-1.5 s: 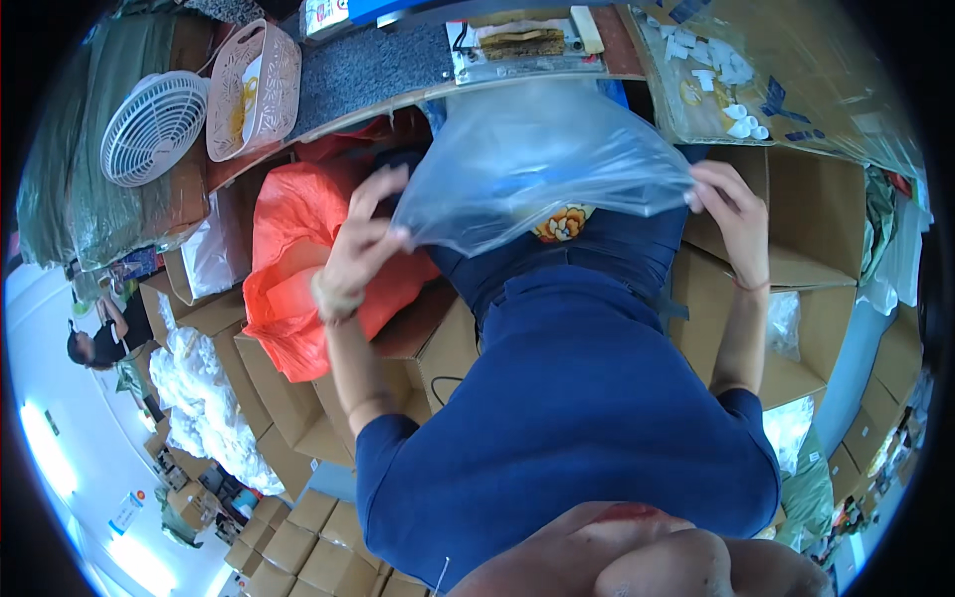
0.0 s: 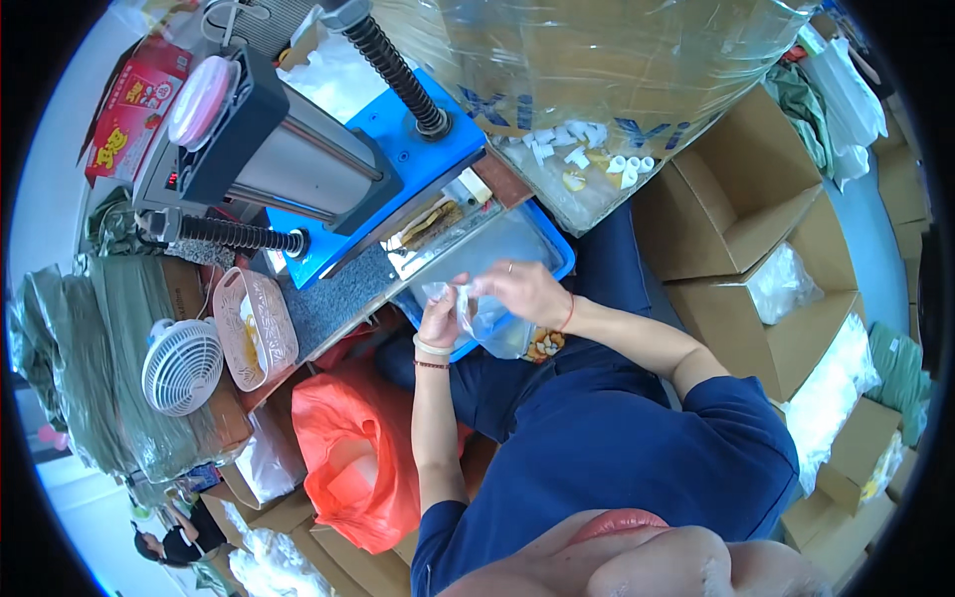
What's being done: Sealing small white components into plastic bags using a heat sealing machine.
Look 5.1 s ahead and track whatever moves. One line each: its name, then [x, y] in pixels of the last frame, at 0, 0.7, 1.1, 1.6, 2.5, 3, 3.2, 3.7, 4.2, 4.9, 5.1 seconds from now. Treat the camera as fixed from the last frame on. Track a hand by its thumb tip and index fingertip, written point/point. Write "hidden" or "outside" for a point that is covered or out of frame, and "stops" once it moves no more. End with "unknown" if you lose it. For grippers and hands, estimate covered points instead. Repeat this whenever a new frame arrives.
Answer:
clear plastic bag of white components: [492, 291] [493, 285] [486, 279] [486, 275] [484, 275] [491, 274] [488, 273] [480, 278] stops
left hand: [449, 289]/[469, 278] [473, 309]/[477, 295] [449, 308]/[454, 290] [445, 294]/[447, 286] [457, 301]/[461, 286] [458, 284]/[449, 292] [459, 290]/[442, 289] [449, 292]/[447, 282] [447, 294]/[442, 287] [471, 290]/[470, 286] [468, 288]/[469, 284]
right hand: [490, 291]/[482, 289] [449, 285]/[451, 285] [464, 242]/[462, 253] [466, 283]/[468, 285] [462, 274]/[458, 275] [468, 241]/[465, 252] [470, 233]/[467, 243] [464, 278]/[467, 269] [487, 263]/[486, 259] [485, 288]/[490, 267] [490, 277]/[490, 269]

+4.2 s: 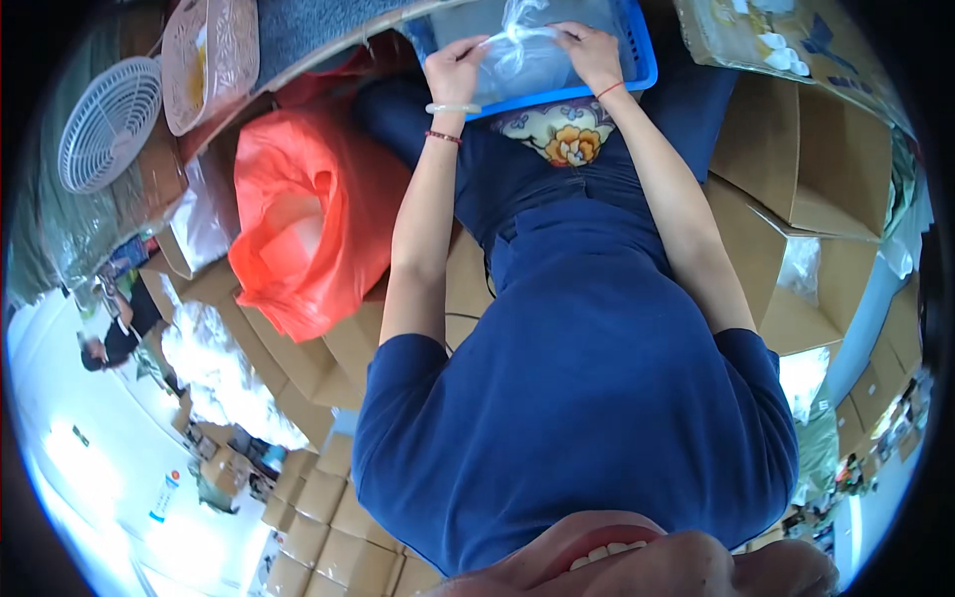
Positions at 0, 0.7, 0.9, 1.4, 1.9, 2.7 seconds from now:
clear plastic bag of white components: [525, 48] [536, 47] [534, 44] [527, 47] [536, 52] [580, 108]
left hand: [485, 46]/[482, 37] [520, 53]/[522, 47] [518, 49]/[521, 45] [556, 72]/[535, 58] [509, 30]/[459, 17] [579, 211]/[584, 202]
right hand: [551, 35]/[550, 31] [538, 59]/[552, 41] [552, 49]/[554, 42] [548, 31]/[559, 40] [525, 119]/[532, 122] [604, 155]/[599, 141]

